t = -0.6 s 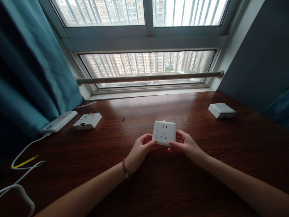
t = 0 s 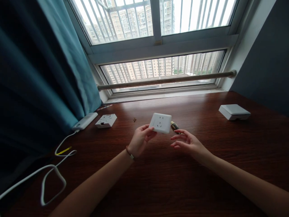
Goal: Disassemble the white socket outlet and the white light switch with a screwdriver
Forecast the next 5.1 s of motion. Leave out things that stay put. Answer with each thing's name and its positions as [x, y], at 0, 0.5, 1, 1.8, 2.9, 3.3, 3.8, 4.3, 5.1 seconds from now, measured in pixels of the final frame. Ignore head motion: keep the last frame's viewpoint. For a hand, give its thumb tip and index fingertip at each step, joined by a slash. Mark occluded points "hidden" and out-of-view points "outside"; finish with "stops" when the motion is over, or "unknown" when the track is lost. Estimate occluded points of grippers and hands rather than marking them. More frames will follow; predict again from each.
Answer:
white socket outlet faceplate: [160, 123] [125, 117] stops
yellow and black screwdriver: [175, 128] [175, 128] [175, 128] [179, 130] [197, 117] [208, 116] [207, 115] [207, 115] [212, 119]
left hand: [154, 127]/[154, 125] [115, 118]/[116, 118] [116, 118]/[117, 119] [118, 117]/[115, 117] [160, 144]/[165, 139] [159, 143]/[165, 138] [158, 142]/[165, 136] [155, 140]/[164, 135] [155, 140]/[165, 136]
right hand: [177, 142]/[176, 132] [178, 140]/[177, 133] [177, 141]/[176, 134] [182, 132]/[181, 126] [200, 121]/[197, 119] [210, 119]/[208, 115] [211, 120]/[209, 115] [210, 119]/[211, 114] [226, 111]/[253, 102]

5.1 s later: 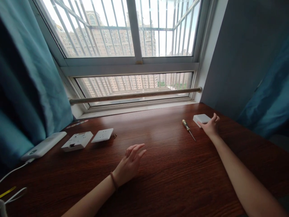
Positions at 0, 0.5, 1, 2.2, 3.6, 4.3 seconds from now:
yellow and black screwdriver: [188, 128] [188, 128] [188, 128] [188, 128] [185, 123] [181, 134]
white light switch body: [202, 121] [203, 121] [175, 122] [155, 153] stops
left hand: [137, 158]/[146, 152] [146, 162]/[156, 157] [167, 142]/[155, 125] [151, 169]/[146, 143] [154, 165]/[149, 143] [154, 165]/[149, 143]
right hand: [198, 122]/[214, 114] [200, 125]/[217, 118] [171, 133]/[185, 118] [170, 152]/[166, 145] [185, 125]/[185, 124] [181, 133]/[183, 132]

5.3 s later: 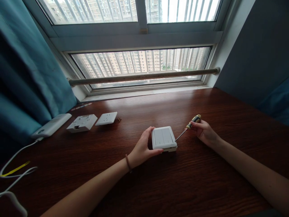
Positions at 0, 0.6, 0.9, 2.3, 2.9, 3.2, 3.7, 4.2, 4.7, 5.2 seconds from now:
yellow and black screwdriver: [189, 125] [188, 125] [198, 131] [206, 116] [207, 116] [206, 116] [205, 117] [209, 114] [194, 123] [192, 124]
white square switch frame: [164, 137] [163, 136] [160, 134] [200, 121] [202, 122] [199, 122] [198, 122] stops
left hand: [162, 150]/[155, 128] [160, 148]/[154, 126] [161, 151]/[149, 124] [163, 151]/[158, 128] [163, 151]/[158, 129] unknown
right hand: [191, 122]/[193, 122] [191, 122]/[192, 122] [193, 127]/[194, 125] [206, 119]/[206, 117] [208, 120]/[208, 119] [205, 120]/[205, 119] [204, 120]/[205, 120] [210, 111]/[206, 111] [195, 120]/[199, 115] [194, 121]/[198, 118]

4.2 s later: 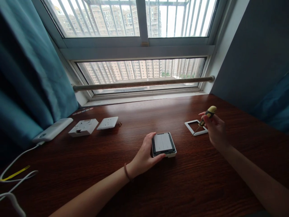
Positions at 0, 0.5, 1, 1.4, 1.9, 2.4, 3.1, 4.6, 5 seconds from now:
yellow and black screwdriver: [204, 119] [191, 127] [189, 128] [189, 135] [185, 139] [182, 140] [181, 140] [200, 119] [185, 136]
white light switch body: [164, 145] [165, 146] [165, 146] [163, 147] [160, 146] [157, 145] [160, 152] [164, 147] [165, 146]
white switch rocker: [167, 142] [169, 142] [167, 142] [164, 143] [162, 143] [158, 141] [157, 141] [198, 127] [197, 127]
white switch rocker: [159, 143] [160, 142] [159, 143] [158, 145] [156, 145] [151, 142] hidden [158, 144] [160, 144]
left hand: [163, 155]/[158, 134] [169, 152]/[165, 131] [169, 152]/[166, 134] [169, 154]/[166, 136] [167, 153]/[164, 136] [162, 150]/[161, 134] [164, 148]/[160, 137] [161, 153]/[161, 137] [163, 153]/[162, 136]
right hand: [204, 116]/[201, 116] [192, 125]/[195, 120] [191, 125]/[194, 122] [193, 138]/[194, 134] [185, 142]/[186, 143] [182, 143]/[184, 145] [181, 142]/[182, 144] [201, 125]/[203, 126] [188, 136]/[186, 130]

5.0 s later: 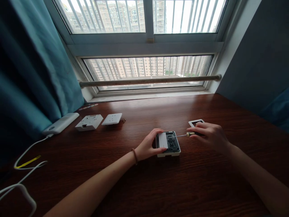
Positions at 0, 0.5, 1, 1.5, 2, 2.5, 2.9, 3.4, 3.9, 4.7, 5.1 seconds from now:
yellow and black screwdriver: [188, 134] [187, 135] [190, 132] [185, 138] [183, 137] [187, 157] [190, 153] [201, 121] [200, 127] [199, 125] [179, 123]
white switch rocker: [163, 141] [163, 141] [163, 141] [163, 140] [163, 140] [169, 149] [177, 144] [201, 124] [197, 125] [197, 128] [197, 128]
left hand: [166, 150]/[165, 133] [166, 151]/[166, 133] [166, 150]/[166, 134] [166, 151]/[166, 134] [166, 151]/[165, 134] [174, 163]/[168, 142] [173, 165]/[166, 130] [167, 155]/[163, 127] [167, 155]/[163, 128] [168, 155]/[164, 128] [169, 147]/[172, 131]
right hand: [192, 135]/[189, 129] [193, 136]/[189, 132] [197, 132]/[190, 131] [194, 137]/[186, 137] [186, 139]/[184, 137] [182, 157]/[181, 151] [189, 149]/[183, 144] [204, 124]/[204, 123] [204, 129]/[201, 127] [201, 128]/[199, 126] [174, 132]/[174, 139]

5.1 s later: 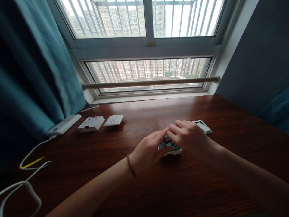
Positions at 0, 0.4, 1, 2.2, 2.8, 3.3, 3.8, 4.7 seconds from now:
yellow and black screwdriver: [179, 124] [149, 122] [145, 123] [146, 124] [149, 124] [155, 121] stops
left hand: [170, 147]/[172, 131] [154, 128]/[155, 126] [152, 126]/[149, 122] [154, 129]/[153, 125] [158, 130]/[155, 127] [162, 126]/[162, 122] [160, 129]/[160, 126] [159, 128]/[165, 124]
right hand: [174, 133]/[174, 139] [166, 135]/[166, 117] [171, 146]/[168, 132] unknown

